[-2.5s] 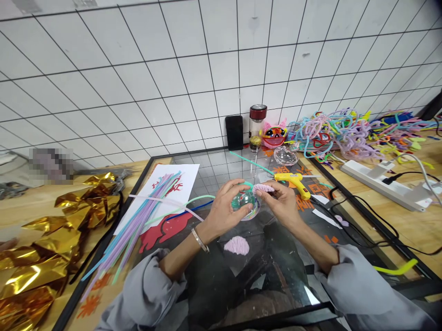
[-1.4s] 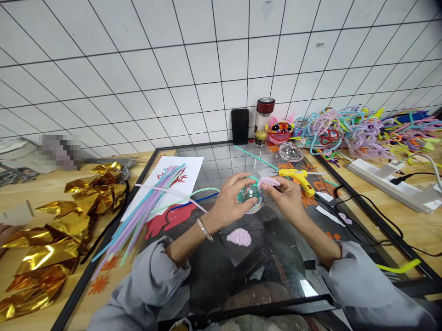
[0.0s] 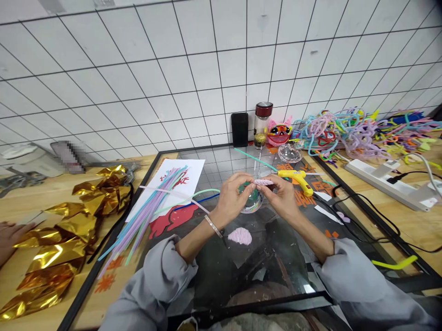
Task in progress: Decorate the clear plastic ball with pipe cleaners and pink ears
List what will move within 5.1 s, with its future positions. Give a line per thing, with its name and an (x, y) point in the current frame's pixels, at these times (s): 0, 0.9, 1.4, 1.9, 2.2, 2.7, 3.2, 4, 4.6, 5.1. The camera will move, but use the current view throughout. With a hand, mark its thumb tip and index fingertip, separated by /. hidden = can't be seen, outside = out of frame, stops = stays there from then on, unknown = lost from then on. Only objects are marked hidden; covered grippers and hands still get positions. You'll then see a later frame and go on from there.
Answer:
pink pipe cleaner ear: (263, 182) (254, 180) (249, 179) (250, 182) (250, 182) (251, 184) (244, 175) (243, 176) stops
yellow hot glue gun: (296, 176) (296, 176) (296, 176) (296, 176) (296, 176) (296, 176) (296, 176) (293, 174) (299, 165) (299, 163)
left hand: (253, 184)/(256, 184) (258, 183)/(255, 187) (260, 183)/(252, 192) (261, 188)/(252, 198) (261, 188)/(254, 199) (262, 188)/(249, 202) (251, 179)/(248, 189) (247, 179)/(247, 182) stops
right hand: (257, 185)/(255, 186) (261, 186)/(259, 190) (257, 191)/(259, 196) (256, 194)/(259, 197) (256, 194)/(260, 198) (256, 195)/(261, 202) (283, 172)/(281, 181) (288, 176)/(301, 177) (296, 172)/(304, 171) unknown

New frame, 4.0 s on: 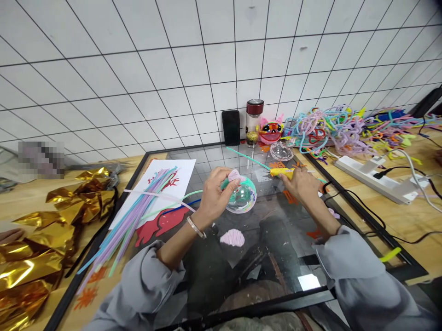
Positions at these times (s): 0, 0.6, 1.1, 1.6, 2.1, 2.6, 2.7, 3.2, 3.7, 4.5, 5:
pink pipe cleaner ear: (234, 176) (232, 180) (233, 179) (231, 176) (236, 145) (247, 152) (242, 144) (219, 169) (223, 170) (227, 174) (235, 171)
yellow hot glue gun: (285, 172) (290, 163) (291, 161) (291, 158) (292, 155) (322, 148) (311, 151) (284, 168) (282, 173) (284, 177) (284, 177)
mint green pipe cleaner: (248, 158) (249, 154) (245, 148) (240, 142) (234, 134) (221, 156) (224, 166) stops
left hand: (238, 179)/(238, 182) (237, 181)/(238, 180) (238, 181)/(237, 180) (237, 178)/(237, 181) (247, 154)/(251, 153) (252, 155)/(251, 155) (249, 150)/(249, 145) (225, 172)/(227, 175) (227, 172)/(230, 176) (233, 175)/(237, 174) (239, 175)/(242, 178)

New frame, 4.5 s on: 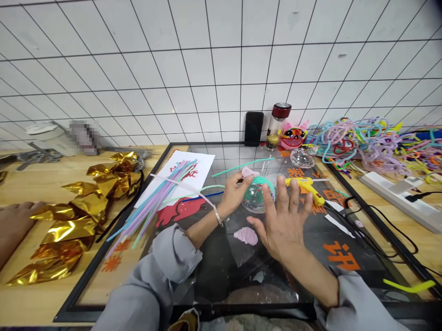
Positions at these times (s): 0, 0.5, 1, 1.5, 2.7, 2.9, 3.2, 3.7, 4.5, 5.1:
pink pipe cleaner ear: (247, 173) (256, 171) (245, 161) (240, 161) (251, 176) (251, 176) (253, 177) (261, 177) (270, 179) (268, 178)
clear plastic ball with green trim: (258, 195) (258, 195) (256, 186) (253, 183) (263, 193) (264, 193) (266, 192) (265, 191) (265, 192) (261, 194)
left hand: (255, 175)/(257, 174) (260, 176)/(261, 179) (250, 164)/(252, 166) (245, 163)/(245, 168) (255, 180)/(259, 177) (256, 180)/(259, 178) (257, 180)/(260, 179) (264, 182)/(265, 182) (267, 183)/(267, 186) (265, 182)/(264, 185)
right hand: (253, 210)/(264, 180) (290, 193)/(284, 178) (278, 191)/(278, 191) (264, 203)/(265, 193) (275, 199)/(274, 183) (261, 210)/(265, 187) (257, 207)/(261, 185) (255, 207)/(260, 187) (252, 208)/(258, 186) (250, 207)/(258, 185)

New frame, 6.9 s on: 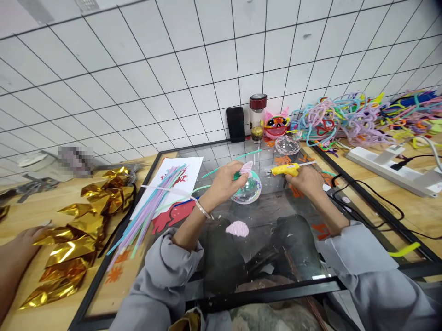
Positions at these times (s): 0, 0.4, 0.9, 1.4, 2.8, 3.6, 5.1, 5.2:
yellow hot glue gun: (287, 170) (289, 159) (282, 161) (280, 162) (281, 161) (281, 161) (287, 159) (290, 162)
left hand: (247, 174)/(244, 182) (246, 172)/(244, 178) (242, 168)/(243, 169) stops
right hand: (287, 175)/(296, 176) (286, 168)/(295, 165) (283, 171)/(289, 169) (282, 170)/(287, 170) (286, 170)/(288, 168) (284, 170)/(288, 170) (289, 169)/(293, 167) (289, 170)/(294, 171)

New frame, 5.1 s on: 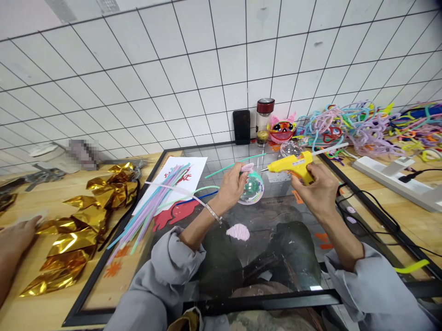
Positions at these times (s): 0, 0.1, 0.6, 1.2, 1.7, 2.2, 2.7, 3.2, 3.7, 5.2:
pink pipe cleaner ear: (247, 167) (247, 167) (249, 168) (259, 167) (263, 170) (260, 172) stops
yellow hot glue gun: (293, 165) (295, 168) (283, 181) (301, 187) stops
left hand: (246, 172)/(248, 172) (246, 172)/(248, 172) (247, 172)/(249, 172) (249, 175)/(249, 158) (250, 185)/(250, 163) (249, 184)/(252, 172) (251, 178)/(252, 173) (252, 175)/(253, 172) stops
right hand: (294, 175)/(298, 174) (293, 176)/(299, 177) (277, 176)/(280, 166) (259, 162)/(263, 164) (261, 171)/(265, 166) (257, 173)/(262, 171) (261, 174)/(259, 174) (261, 174)/(257, 174) (261, 173)/(256, 173) (252, 176)/(256, 178)

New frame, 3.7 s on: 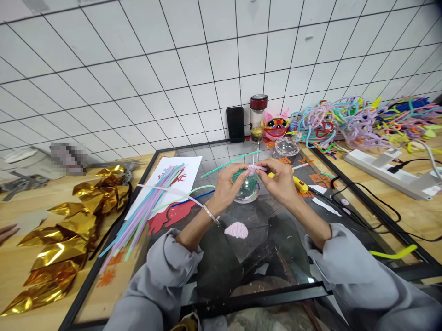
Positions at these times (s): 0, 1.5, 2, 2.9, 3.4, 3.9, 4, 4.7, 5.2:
right hand: (257, 170)/(252, 170) (249, 173)/(252, 175) stops

